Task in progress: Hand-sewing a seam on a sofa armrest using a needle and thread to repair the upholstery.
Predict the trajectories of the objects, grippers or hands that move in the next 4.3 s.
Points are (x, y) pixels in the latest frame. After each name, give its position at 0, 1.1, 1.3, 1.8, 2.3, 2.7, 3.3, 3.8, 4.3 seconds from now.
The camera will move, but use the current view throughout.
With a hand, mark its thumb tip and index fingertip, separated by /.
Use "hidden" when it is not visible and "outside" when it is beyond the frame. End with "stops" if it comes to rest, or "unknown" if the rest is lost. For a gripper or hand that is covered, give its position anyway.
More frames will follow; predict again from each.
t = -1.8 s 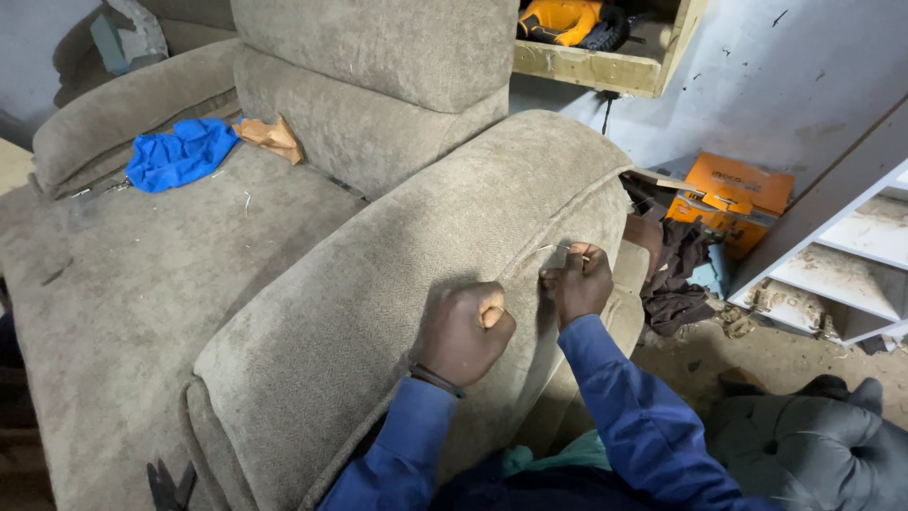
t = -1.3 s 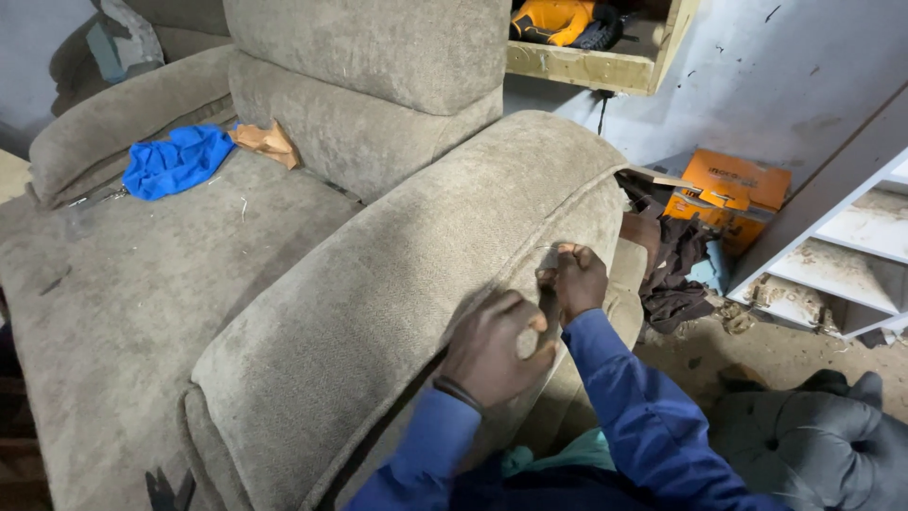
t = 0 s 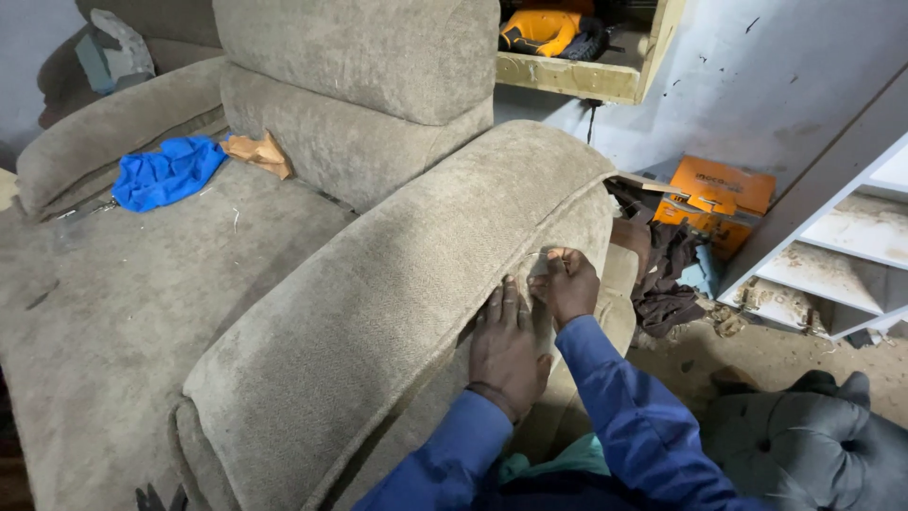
curved needle with thread: (541, 251) (536, 255) (535, 253) (542, 251) (538, 263) (534, 276) (637, 241) (600, 258) (542, 243)
left hand: (555, 361)/(524, 297) (561, 348)/(525, 295) (555, 294)/(545, 272) (525, 266)/(526, 266) (531, 275)/(532, 265) (535, 264)/(527, 270) (560, 310)/(526, 325) (494, 347)/(474, 356) (519, 338)/(509, 339)
right hand: (553, 254)/(549, 255) (545, 257)/(539, 255) (541, 261)/(537, 257) (548, 247)/(548, 242) (535, 282)/(546, 246) (533, 284)/(518, 282) (660, 252)/(645, 254) (610, 257)/(615, 272) (552, 237)/(553, 242)

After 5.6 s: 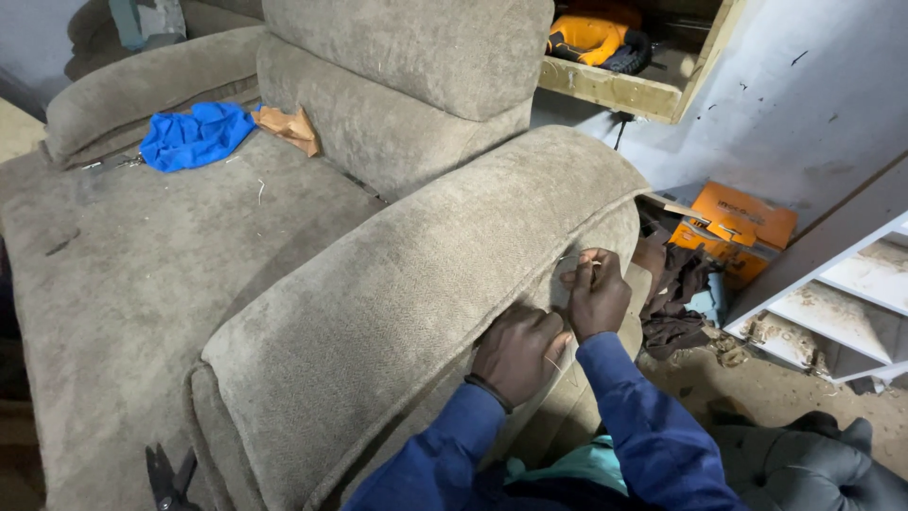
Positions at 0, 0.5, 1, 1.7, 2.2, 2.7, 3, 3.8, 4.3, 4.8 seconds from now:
curved needle with thread: (570, 254) (565, 259) (558, 265) (562, 264) (561, 261) hidden hidden (538, 274) (559, 271) (687, 308)
left hand: (572, 334)/(553, 338) (568, 335)/(550, 337) (569, 337)/(549, 340) (566, 384)/(559, 336) (546, 265)/(547, 264) (547, 265)/(545, 269) (549, 265)/(546, 270) (538, 266)/(531, 266) (558, 251)/(549, 262) (564, 336)/(535, 338)
right hand: (588, 259)/(584, 259) (580, 261)/(570, 263) (570, 266)/(564, 264) (562, 266)/(569, 269) (573, 265)/(577, 259) (661, 248)/(632, 240) (614, 244)/(620, 207) (533, 287)/(534, 288) (563, 284)/(548, 285) (688, 310)/(688, 312)

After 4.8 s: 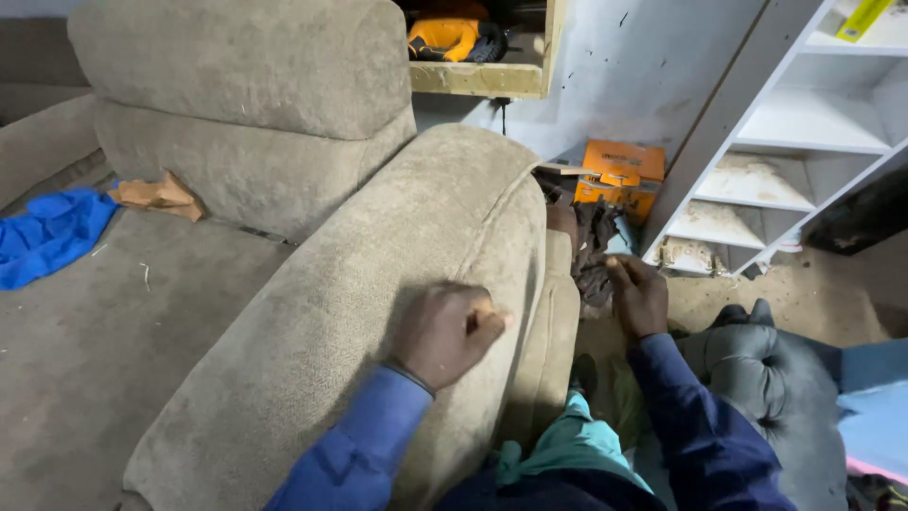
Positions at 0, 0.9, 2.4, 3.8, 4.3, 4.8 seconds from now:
curved needle with thread: (603, 257) (453, 305) (487, 256) (486, 256) (483, 254) (476, 259)
left hand: (506, 319)/(480, 330) (453, 368)/(448, 377) (498, 331)/(490, 337) (498, 329)/(494, 335) (504, 329)/(495, 311) (497, 329)/(478, 295)
right hand: (604, 258)/(606, 260) (460, 301)/(458, 304) (502, 256)/(493, 255) (500, 258)/(491, 258) (495, 252)/(487, 254) (484, 260)/(477, 264)

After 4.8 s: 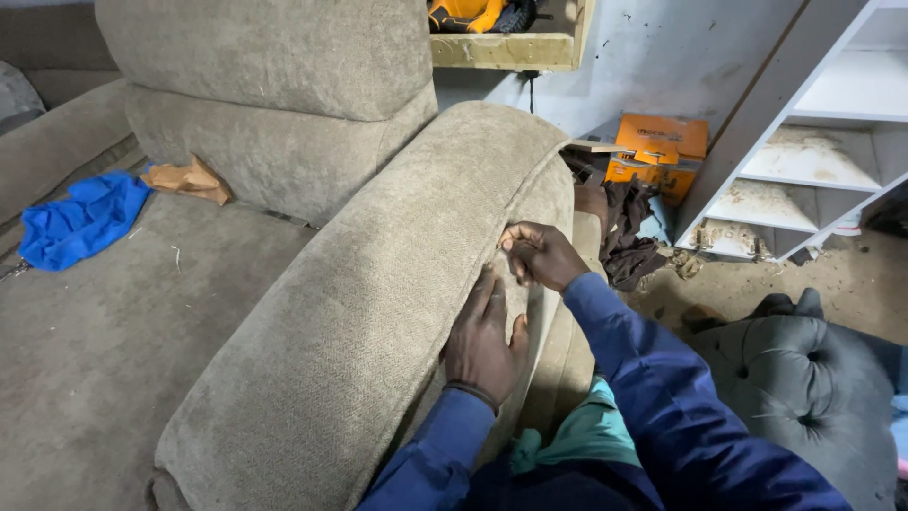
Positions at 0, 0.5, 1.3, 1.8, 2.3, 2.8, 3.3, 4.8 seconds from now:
curved needle with thread: (501, 244) (508, 237) (537, 242) (563, 247) (536, 249) (514, 251) (508, 231) (503, 243)
left hand: (522, 319)/(502, 283) (532, 306)/(518, 282) (495, 298)/(492, 290) (576, 324)/(546, 322) (535, 325)/(498, 352) (502, 344)/(487, 368) (508, 348)/(492, 369) (565, 385)/(543, 362)
right hand: (509, 245)/(502, 249) (515, 235)/(513, 234) (507, 295)/(491, 275) (583, 247)/(567, 260) (635, 270)/(641, 270) (529, 247)/(521, 246) (520, 229)/(517, 228) (523, 237)/(516, 243)

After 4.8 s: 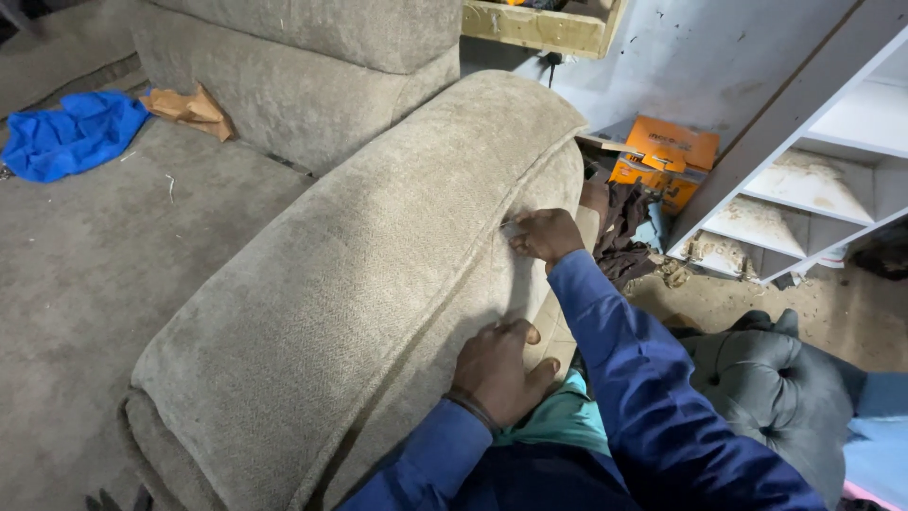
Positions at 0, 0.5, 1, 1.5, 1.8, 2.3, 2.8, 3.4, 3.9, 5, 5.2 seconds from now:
curved needle with thread: (506, 224) (511, 219) (517, 212) (513, 219) (510, 224) (571, 187) hidden hidden (616, 223) (527, 233) (548, 220)
left hand: (555, 365)/(536, 341) (504, 251)/(506, 237) (510, 229)/(501, 229) (523, 232)/(503, 222) (513, 198)/(490, 214) (552, 248)/(526, 248) (532, 240)/(510, 252) (531, 242)/(511, 254) (529, 279)/(504, 293) (473, 309)/(456, 327) (480, 324)/(461, 334)
right hand: (527, 221)/(519, 226) (508, 226)/(512, 222) (524, 206)/(528, 214) (507, 246)/(509, 219) (504, 253)/(484, 241) (591, 188)/(570, 199) (587, 228)/(570, 213) (549, 267)/(547, 247) (627, 228)/(621, 225) (540, 232)/(536, 234) (566, 224)/(561, 225)

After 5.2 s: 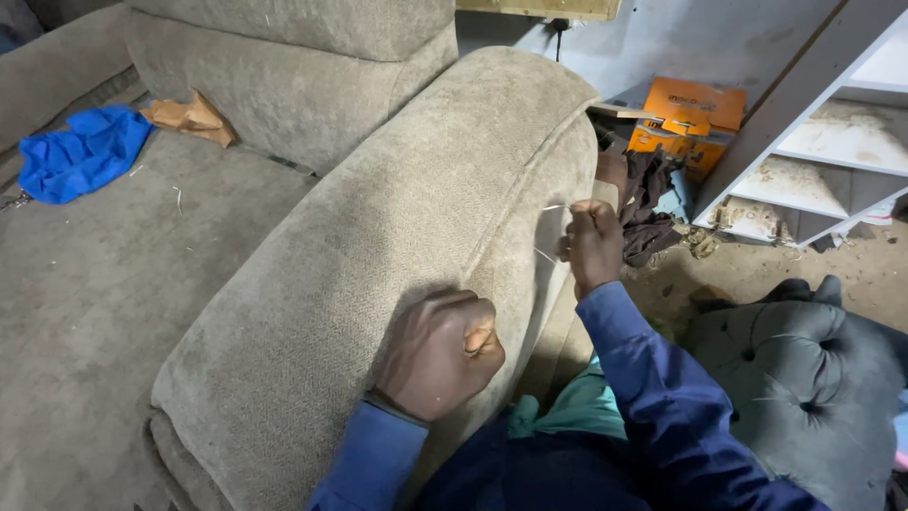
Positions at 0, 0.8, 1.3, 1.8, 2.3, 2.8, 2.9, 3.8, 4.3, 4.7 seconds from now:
curved needle with thread: (556, 207) (516, 216) (512, 217) stops
left hand: (483, 333)/(462, 346) (484, 333)/(462, 344) (484, 331)/(459, 342) (483, 330)/(458, 342) (483, 332)/(459, 345) (482, 332)/(460, 344) (482, 332)/(461, 344) (531, 268)/(511, 231) (477, 221)/(482, 169) (473, 215)/(480, 169)
right hand: (576, 210)/(570, 211) (537, 214)/(528, 216) (527, 214)/(518, 219) (521, 214)/(527, 217) (521, 213)/(528, 220) (523, 212)/(531, 219) (524, 211)/(532, 218) (521, 206)/(529, 211) (518, 210)/(526, 214) (510, 212)/(521, 212)

